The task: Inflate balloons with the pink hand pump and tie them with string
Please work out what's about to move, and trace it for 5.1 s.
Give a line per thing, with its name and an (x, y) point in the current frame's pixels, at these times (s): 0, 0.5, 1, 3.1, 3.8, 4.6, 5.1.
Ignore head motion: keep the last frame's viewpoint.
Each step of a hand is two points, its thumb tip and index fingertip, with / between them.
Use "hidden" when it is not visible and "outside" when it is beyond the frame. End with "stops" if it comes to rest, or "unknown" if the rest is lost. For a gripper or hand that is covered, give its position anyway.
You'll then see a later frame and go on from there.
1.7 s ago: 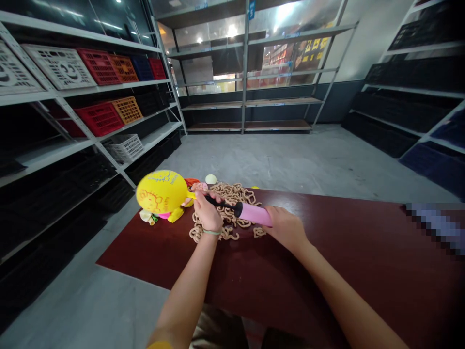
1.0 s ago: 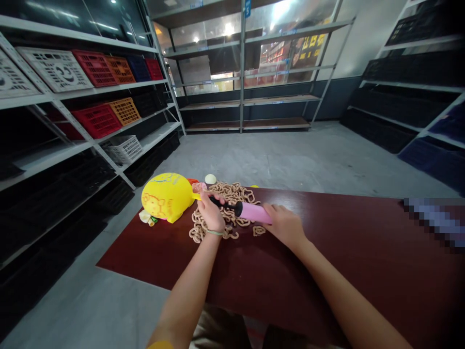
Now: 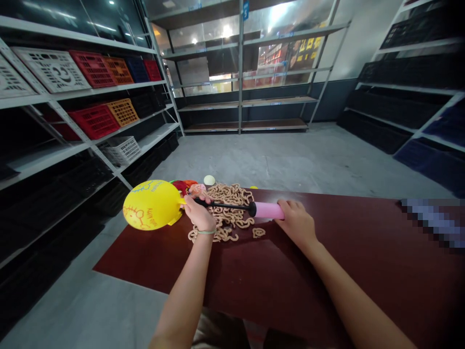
yellow printed balloon: (153, 205) (160, 194) (155, 197) hidden hidden (165, 187) (151, 207)
pink hand pump: (263, 210) (251, 214) (250, 218) (258, 205) (253, 206) (246, 207) (254, 206)
left hand: (186, 195)/(192, 197) (205, 194)/(211, 199) (199, 196)/(207, 201) unknown
right hand: (279, 214)/(278, 204) (267, 221)/(264, 209) (261, 226)/(262, 211) (279, 211)/(273, 198) (274, 212)/(268, 199) (267, 215)/(259, 200) (272, 214)/(266, 200)

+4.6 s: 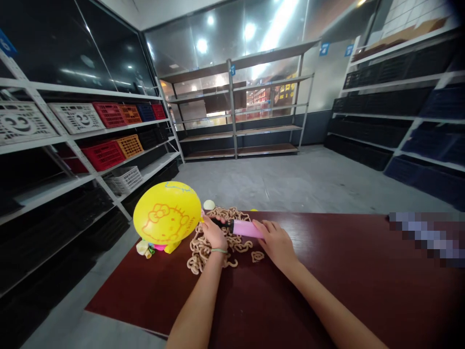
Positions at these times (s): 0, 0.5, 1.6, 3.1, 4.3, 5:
yellow printed balloon: (167, 212) (154, 232) (169, 211) (162, 222) (176, 208) (219, 190)
left hand: (207, 213)/(212, 217) (198, 213)/(205, 217) (209, 214)/(213, 216) (206, 213)/(213, 218) (211, 204)/(216, 212) (229, 213)/(229, 231)

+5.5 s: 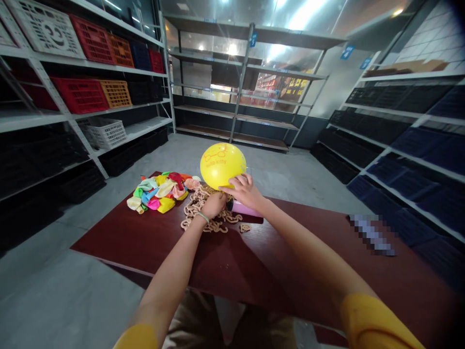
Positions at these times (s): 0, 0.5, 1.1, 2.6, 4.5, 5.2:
yellow printed balloon: (223, 166) (249, 171) (252, 175) (253, 179) (239, 173) (241, 173)
small beige plastic balloon clip: hidden hidden hidden (231, 197) (223, 193) (220, 190)
left hand: (230, 194)/(225, 204) (228, 188)/(228, 199) (237, 195)/(234, 199) (240, 196)/(235, 199) (229, 192)/(228, 193) (228, 188)/(226, 190)
right hand: (231, 191)/(220, 188) (239, 188)/(237, 188) (244, 196)/(241, 195) (255, 210)/(252, 208) (233, 186)/(231, 190) (236, 188)/(233, 189)

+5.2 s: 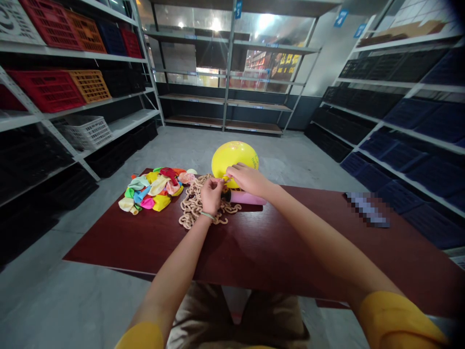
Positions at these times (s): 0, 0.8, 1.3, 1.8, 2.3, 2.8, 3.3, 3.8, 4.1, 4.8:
yellow printed balloon: (235, 162) (231, 161) (227, 159) (234, 162) (236, 162) stops
small beige plastic balloon clip: (215, 182) (212, 181) (225, 182) (227, 184) (229, 185) (235, 188) (233, 187) (235, 187) stops
left hand: (224, 179)/(221, 182) (219, 177)/(218, 179) (228, 183)/(233, 177) (228, 188)/(234, 181) (227, 187)/(229, 187) (237, 190)/(238, 190) (231, 190)/(234, 190) (232, 188)/(236, 192) (240, 191)/(239, 195) (239, 190)/(236, 198)
right hand: (232, 179)/(229, 179) (232, 185)/(232, 186) (240, 177)/(239, 180) (238, 186)/(233, 188) (238, 187)/(236, 190) (238, 183)/(240, 187) stops

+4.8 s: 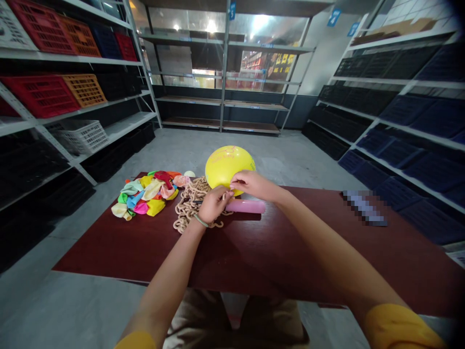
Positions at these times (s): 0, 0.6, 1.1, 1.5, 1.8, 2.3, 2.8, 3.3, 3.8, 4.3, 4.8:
yellow printed balloon: (230, 168) (236, 169) (235, 169) (238, 170) (240, 169) (239, 169) (240, 170) (231, 164) (238, 168) stops
left hand: (233, 193)/(230, 200) (229, 189)/(230, 199) (229, 186)/(229, 195) (229, 186)/(229, 195) (229, 187)/(229, 197) (230, 187)/(229, 198) (230, 186)/(230, 196) (231, 186)/(231, 190) (234, 190)/(232, 191) (239, 198)/(238, 198) (233, 194)/(232, 195)
right hand: (231, 186)/(233, 190) (233, 187)/(233, 190) (235, 187)/(235, 191) (241, 186)/(238, 185) (233, 191)/(230, 187) (235, 187)/(236, 190) (235, 186)/(235, 190) (235, 189)/(235, 192) (240, 188)/(237, 190) (240, 195)/(237, 197) (237, 193)/(236, 195)

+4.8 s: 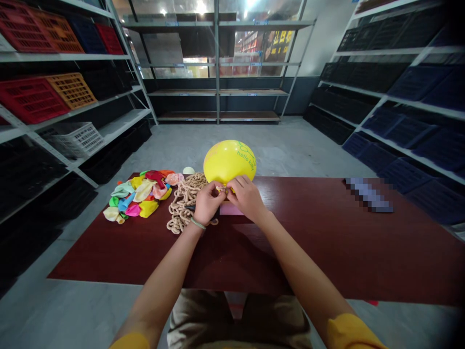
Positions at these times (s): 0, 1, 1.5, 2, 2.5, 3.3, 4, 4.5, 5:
yellow printed balloon: (230, 163) (234, 162) (228, 164) (239, 167) (230, 165) stops

